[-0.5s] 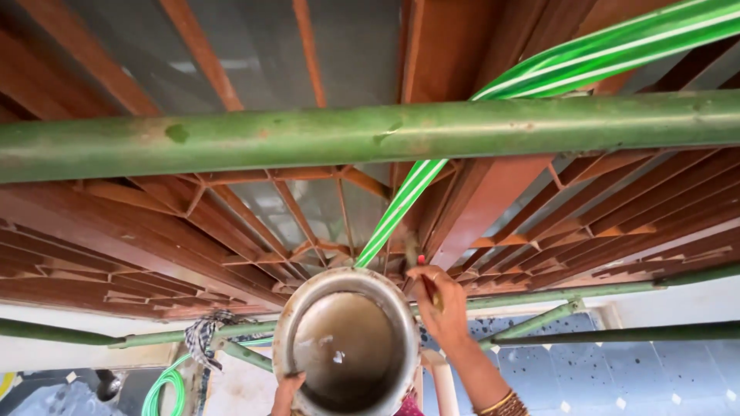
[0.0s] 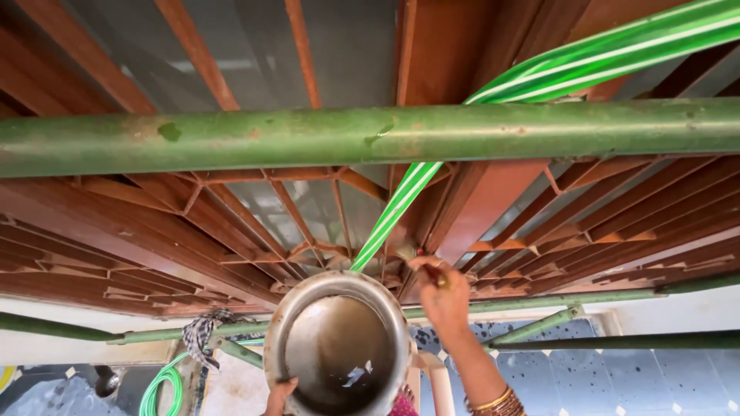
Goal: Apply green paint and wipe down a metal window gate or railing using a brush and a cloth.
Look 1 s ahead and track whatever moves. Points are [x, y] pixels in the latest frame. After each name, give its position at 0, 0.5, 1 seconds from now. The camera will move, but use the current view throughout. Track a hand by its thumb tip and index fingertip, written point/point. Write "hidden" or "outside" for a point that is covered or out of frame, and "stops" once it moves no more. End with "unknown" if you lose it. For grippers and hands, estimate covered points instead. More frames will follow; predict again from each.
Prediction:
paint brush: [419, 260] [416, 285] [402, 336]
right hand: [414, 277]/[402, 269] [413, 289]/[400, 281] [395, 344]/[386, 324]

